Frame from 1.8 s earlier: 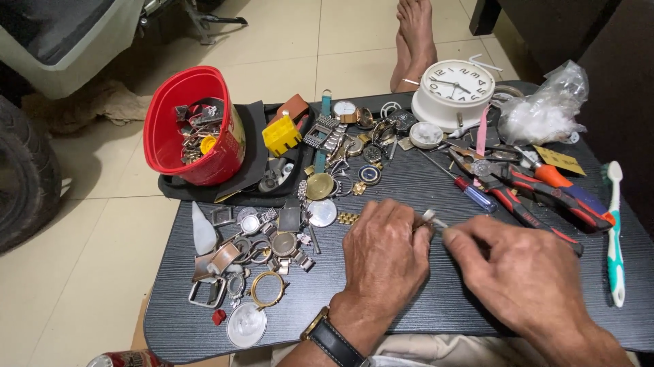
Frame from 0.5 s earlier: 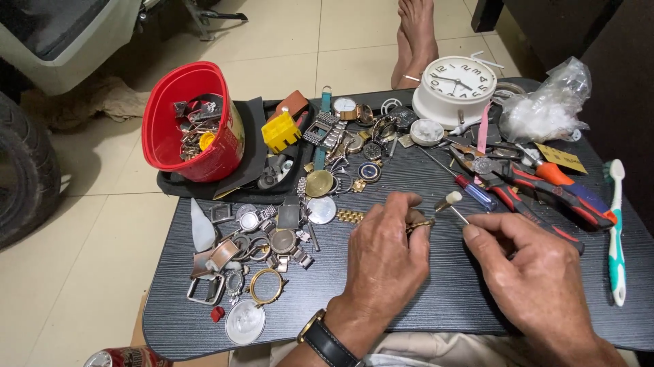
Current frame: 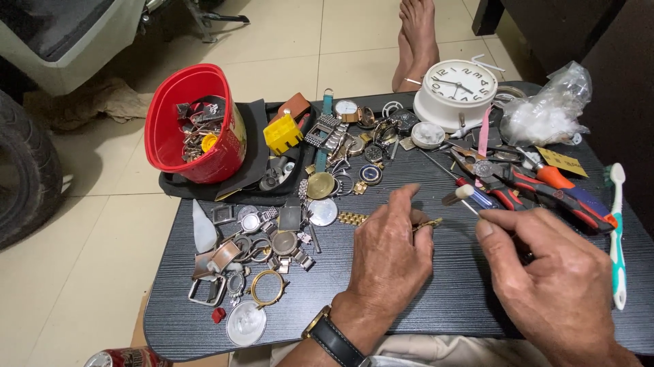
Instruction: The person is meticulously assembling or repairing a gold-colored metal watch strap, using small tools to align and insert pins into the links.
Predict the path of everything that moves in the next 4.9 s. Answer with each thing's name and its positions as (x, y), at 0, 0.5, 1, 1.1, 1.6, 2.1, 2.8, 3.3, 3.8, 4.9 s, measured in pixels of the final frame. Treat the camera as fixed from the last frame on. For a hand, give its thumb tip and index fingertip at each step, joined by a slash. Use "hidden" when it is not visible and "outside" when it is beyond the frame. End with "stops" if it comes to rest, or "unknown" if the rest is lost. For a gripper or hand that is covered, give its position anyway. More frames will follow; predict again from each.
gold metal watch strap: (425, 224) (425, 221) (424, 223) (426, 224) (429, 220) (418, 203) (414, 213) (416, 218) (420, 212) (398, 205)
small watchmaker's hammer: (473, 210) (457, 223) (463, 212) (456, 223) (460, 218) (470, 196) (464, 185) stops
left hand: (421, 232)/(416, 188) (422, 228)/(412, 182) (421, 229)/(411, 182) (422, 229)/(412, 182) (419, 227)/(424, 200) (417, 210)/(417, 205) (411, 203)/(411, 205) (410, 203)/(419, 208) (412, 203)/(424, 209) (423, 209)/(422, 207)
right hand: (489, 231)/(487, 219) (474, 247)/(469, 235) (480, 232)/(474, 220) (473, 239)/(468, 232) (476, 238)/(476, 227) (483, 208)/(484, 201) (432, 201)/(421, 215) (428, 198)/(424, 215) (435, 196)/(430, 211) (432, 211)/(421, 228)

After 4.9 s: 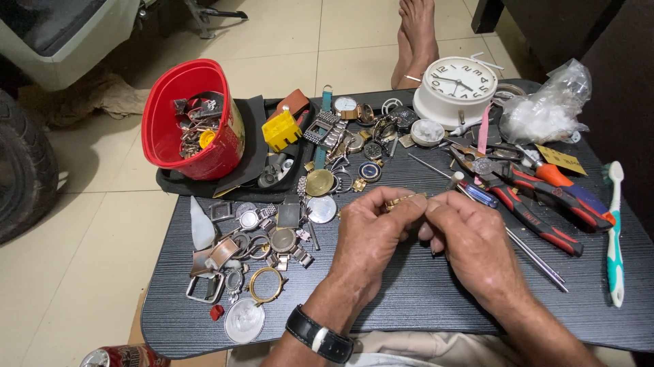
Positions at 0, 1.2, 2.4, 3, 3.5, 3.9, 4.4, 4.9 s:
gold metal watch strap: (399, 203) (393, 206) (400, 203) (403, 203) stops
red and black pliers: (518, 186) (503, 174) (476, 203) (470, 207) (469, 207) (472, 213) (472, 205) (485, 181)
left hand: (423, 207)/(422, 205) (416, 209)/(412, 205) (419, 211)/(398, 176) (423, 214)/(404, 178) (421, 215)/(413, 182) (422, 218)/(416, 188) (426, 219)/(415, 183) (428, 219)/(427, 200)
right hand: (432, 209)/(420, 226) (478, 186)/(526, 177) (484, 218)/(475, 197) (484, 225)/(471, 202) (478, 225)/(473, 209) (479, 228)/(477, 219) (491, 220)/(479, 205) (502, 198)/(493, 179)

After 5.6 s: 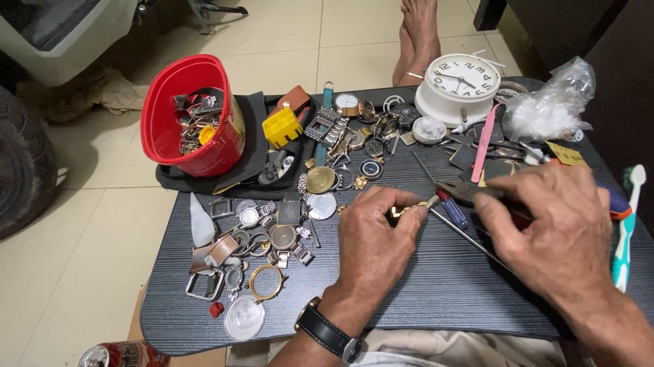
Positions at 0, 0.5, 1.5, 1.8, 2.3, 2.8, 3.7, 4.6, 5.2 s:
small watchmaker's hammer: (480, 247) (448, 229) (455, 215) (452, 216) (463, 206) (448, 222) (458, 215) (453, 215) (474, 201)
red and black pliers: (490, 201) (512, 208) stops
left hand: (418, 213)/(417, 207) (405, 218)/(408, 217) (404, 223)/(393, 175) (405, 226)/(388, 173) (407, 219)/(405, 188) (402, 219)/(411, 199) (404, 227)/(395, 181) (403, 226)/(390, 180) (403, 214)/(407, 202)
right hand: (485, 203)/(497, 193) (465, 246)/(476, 256) (472, 240)/(469, 224) (469, 240)/(464, 228) (482, 228)/(477, 217) (462, 245)/(459, 236) (471, 240)/(472, 227) (468, 240)/(468, 226) (491, 221)/(492, 216)

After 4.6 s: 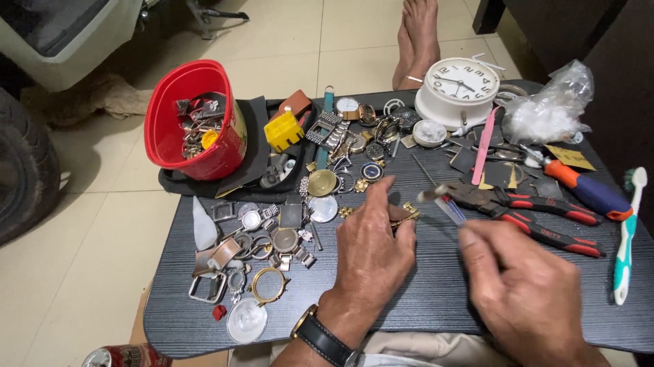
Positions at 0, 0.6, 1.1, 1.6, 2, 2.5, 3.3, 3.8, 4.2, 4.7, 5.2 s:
gold metal watch strap: (406, 217) (412, 210) (394, 194) (383, 194) (373, 192) (376, 182) (380, 184) (368, 186) (363, 185) (368, 197) (363, 195)
small watchmaker's hammer: (455, 214) (475, 200) (483, 184) (506, 186) (521, 190) (520, 202) stops
red and black pliers: (515, 212) (515, 212) (478, 195) (494, 190) (506, 187) (513, 196) stops
small blue and red screwdriver: (443, 199) (443, 199) (443, 199) (443, 199) (443, 199) (437, 190) (427, 185) stops
orange and blue screwdriver: (578, 185) (578, 185) (578, 185) (578, 185) (578, 185) (578, 185) (554, 178) (536, 166) (547, 173) stops
white and teal toothbrush: (626, 236) (626, 236) (626, 236) (626, 236) (649, 249) (650, 240) (592, 165) (606, 228) stops
left hand: (404, 226)/(392, 180) (405, 214)/(409, 202) (391, 204)/(395, 185) (394, 200)/(390, 183) (372, 188)/(370, 172) (377, 191)/(371, 171) (380, 193)/(377, 174) (372, 194)/(368, 174) (366, 195)/(362, 181) (360, 191)/(365, 182) (358, 197)/(357, 174)
right hand: (469, 240)/(469, 226) (492, 221)/(493, 216) (491, 202)/(498, 192) (490, 216)/(510, 183) (507, 198)/(529, 173) (465, 209)/(471, 201) (537, 188)/(575, 178) (506, 184)/(530, 167) (412, 212)/(419, 203) (434, 197)/(432, 197) (419, 198)/(415, 192)

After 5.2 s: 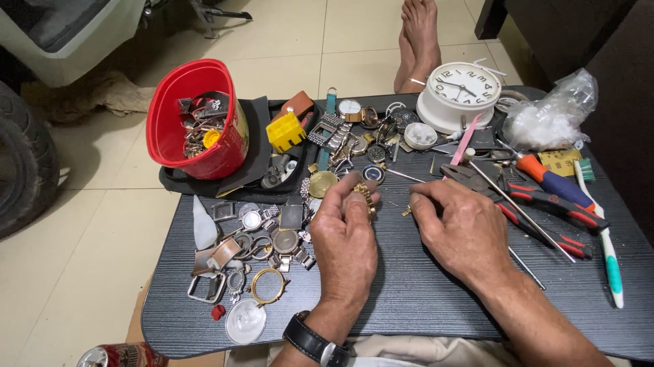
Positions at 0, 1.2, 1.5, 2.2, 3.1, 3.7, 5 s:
gold metal watch strap: (365, 197) (378, 203) (373, 203) (379, 202) (402, 210) (348, 210) (389, 213)
short gold strap link piece: (408, 210) (388, 212) (388, 214) (392, 213) (403, 210) (411, 208) (411, 212)
left hand: (360, 199)/(359, 176) (376, 209)/(371, 187) (376, 213)/(366, 189) (377, 207)/(366, 183) (400, 221)/(402, 222) (340, 203)/(347, 197) (384, 214)/(393, 218)
right hand: (420, 200)/(416, 195) (392, 229)/(396, 219) (390, 231)/(396, 219) (400, 228)/(398, 216) (414, 220)/(406, 207) (423, 207)/(419, 207) (424, 216)/(415, 205)

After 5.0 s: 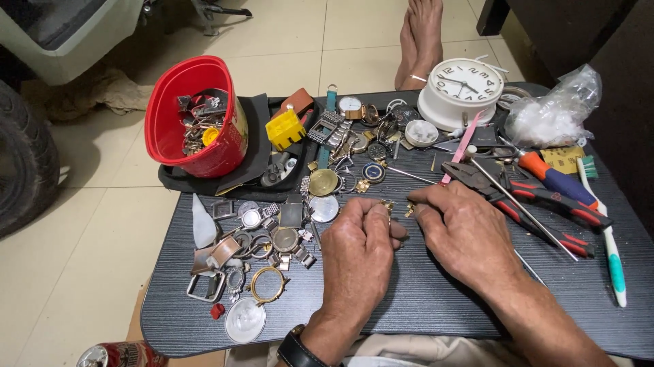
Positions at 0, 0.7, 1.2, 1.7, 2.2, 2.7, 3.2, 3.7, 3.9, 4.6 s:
gold metal watch strap: (388, 211) (372, 202) (376, 210) (390, 213) (410, 199) (423, 205) (436, 200) (432, 217) (424, 218) (439, 213)
left hand: (383, 212)/(392, 216) (354, 198)/(374, 189) (366, 209)/(378, 201) (383, 207)/(392, 204) (405, 209)/(412, 211) (371, 171)/(358, 166) (370, 171)/(363, 167) (385, 171)/(376, 163) (385, 172)/(379, 170) (378, 177)/(369, 170)
right hand: (423, 213)/(415, 203) (422, 209)/(423, 202) (419, 214)/(418, 205) (415, 213)/(411, 204) (421, 210)/(414, 212) (432, 198)/(426, 199) (447, 188)/(441, 187) (435, 203)/(428, 199) (426, 208)/(417, 207) (443, 202)/(433, 203)

